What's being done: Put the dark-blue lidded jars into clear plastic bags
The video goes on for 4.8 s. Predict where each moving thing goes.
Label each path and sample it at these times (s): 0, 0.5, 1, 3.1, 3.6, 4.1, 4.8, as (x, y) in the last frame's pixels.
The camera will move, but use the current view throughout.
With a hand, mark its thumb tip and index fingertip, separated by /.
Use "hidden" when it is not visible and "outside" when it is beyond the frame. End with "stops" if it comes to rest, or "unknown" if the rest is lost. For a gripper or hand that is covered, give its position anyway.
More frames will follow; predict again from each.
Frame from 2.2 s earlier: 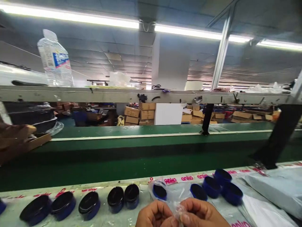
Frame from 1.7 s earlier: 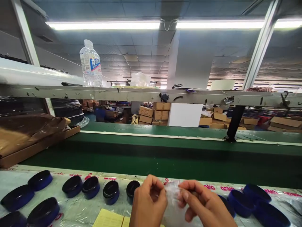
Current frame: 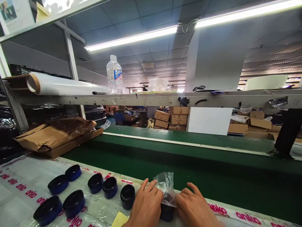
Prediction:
dark-blue lidded jar: (167, 210) (174, 210) (174, 209) (192, 207) stops
clear plastic bag: (166, 188) (174, 198) (173, 211) (193, 208) stops
clear plastic bag: hidden hidden hidden hidden hidden (217, 214) (147, 181)
left hand: (156, 198)/(161, 201) (169, 210)/(164, 215) (159, 201)/(166, 201) unknown
right hand: (184, 204)/(179, 208) (187, 215)/(183, 221) (187, 196)/(184, 202) unknown

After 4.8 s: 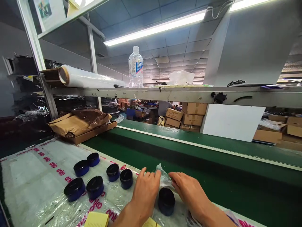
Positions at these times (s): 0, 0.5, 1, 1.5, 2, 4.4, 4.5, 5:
dark-blue lidded jar: (166, 201) (166, 201) (166, 201) (168, 207) (170, 187) (169, 204) stops
clear plastic bag: (163, 177) (164, 186) (167, 188) (167, 193) (172, 189) (169, 203) stops
clear plastic bag: hidden hidden hidden hidden hidden outside (203, 197) (146, 162)
left hand: (152, 180)/(159, 178) (152, 194)/(161, 197) (154, 198)/(160, 205) (158, 206)/(157, 213) (157, 186)/(163, 181) outside (209, 202)/(198, 196) (135, 171)/(137, 172)
right hand: (175, 181)/(168, 182) (183, 200)/(178, 202) (181, 204)/(176, 210) (180, 217)/(176, 219) (187, 182)/(182, 182) outside (199, 187)/(202, 195) (157, 163)/(155, 166)

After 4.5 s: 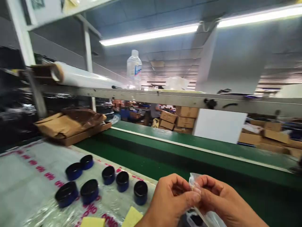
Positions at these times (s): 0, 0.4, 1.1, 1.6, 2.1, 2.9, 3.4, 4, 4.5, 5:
dark-blue lidded jar: (141, 192) (141, 192) (141, 192) (141, 192) (141, 192) (141, 192) (141, 193) (145, 184) (148, 196) hidden
clear plastic bag: (198, 195) (143, 164) (142, 162) (136, 172) (136, 175) (140, 187) (141, 191) (145, 184) (147, 197) hidden
clear plastic bag: hidden hidden (117, 165) (116, 186) (115, 213) hidden hidden (121, 214) (123, 212) (111, 192)
left hand: (204, 199)/(193, 195) (132, 173)/(134, 175) (106, 168)/(103, 169) (135, 184)/(129, 186) (127, 175)/(127, 180) (130, 197)/(130, 200) (129, 210)/(131, 207) (134, 181)/(137, 183) (137, 182)/(137, 181) (110, 167)/(113, 162)
right hand: (195, 186)/(197, 194) (154, 165)/(152, 168) (152, 161)/(154, 162) (135, 168)/(141, 163) (147, 176)/(142, 170) (154, 191)/(150, 196) (152, 199)/(154, 205) (157, 174)/(156, 178) (153, 180)/(150, 184) (138, 183)/(138, 183)

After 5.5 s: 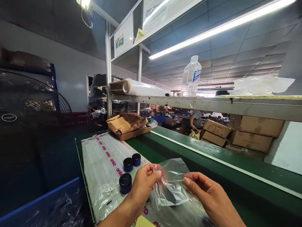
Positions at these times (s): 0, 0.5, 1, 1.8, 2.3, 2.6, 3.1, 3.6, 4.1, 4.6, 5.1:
clear plastic bag: (171, 183) (174, 179) (172, 174) (166, 177) (170, 181) (170, 177) (172, 161) (169, 179) (171, 188) (172, 188) (171, 193)
left hand: (163, 171)/(161, 168) (158, 177)/(157, 174) (154, 165)/(160, 173) (167, 171)/(163, 181) (168, 174)/(160, 179) (164, 178)/(161, 180) (165, 161)/(165, 163) (161, 186)/(164, 185) (163, 196)/(163, 197) (166, 203)/(164, 202) (161, 202)/(162, 205)
right hand: (185, 177)/(183, 181) (184, 170)/(183, 177) (185, 164)/(184, 170) (164, 178)/(167, 186) (176, 174)/(174, 179) (175, 172)/(176, 179) (178, 160)/(178, 166) (185, 187)/(180, 186) (186, 194)/(186, 201) (186, 207)/(187, 207) (186, 207)/(190, 213)

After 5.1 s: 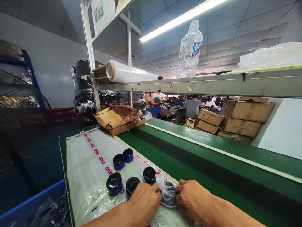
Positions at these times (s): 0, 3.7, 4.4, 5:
dark-blue lidded jar: (169, 195) (178, 202) stops
clear plastic bag: (167, 190) (177, 200) stops
clear plastic bag: hidden hidden (156, 158) (151, 162)

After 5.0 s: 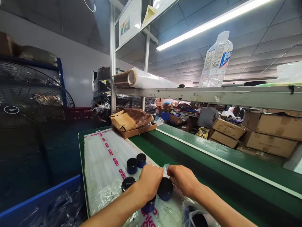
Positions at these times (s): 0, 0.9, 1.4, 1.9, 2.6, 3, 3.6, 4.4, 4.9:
dark-blue lidded jar: (165, 189) (165, 189) (165, 189) (165, 189) (165, 189) (167, 195) stops
clear plastic bag: (166, 170) (167, 178) (166, 174) (167, 177) (171, 182) (171, 182) (168, 179) (167, 178) (169, 181)
left hand: (154, 179)/(159, 176) (155, 188)/(158, 190) (157, 179)/(160, 179) (155, 188)/(159, 189) (156, 193)/(160, 196) (159, 196)/(161, 195) (159, 195)/(162, 197) (158, 192)/(160, 192) (159, 200)/(162, 198)
right hand: (171, 176)/(170, 177) (181, 190)/(174, 192) (178, 179)/(173, 181) (180, 190)/(174, 191) (181, 197)/(177, 200) (182, 202)/(175, 203) (179, 197)/(174, 197) (181, 189)/(175, 190) (180, 198)/(176, 202)

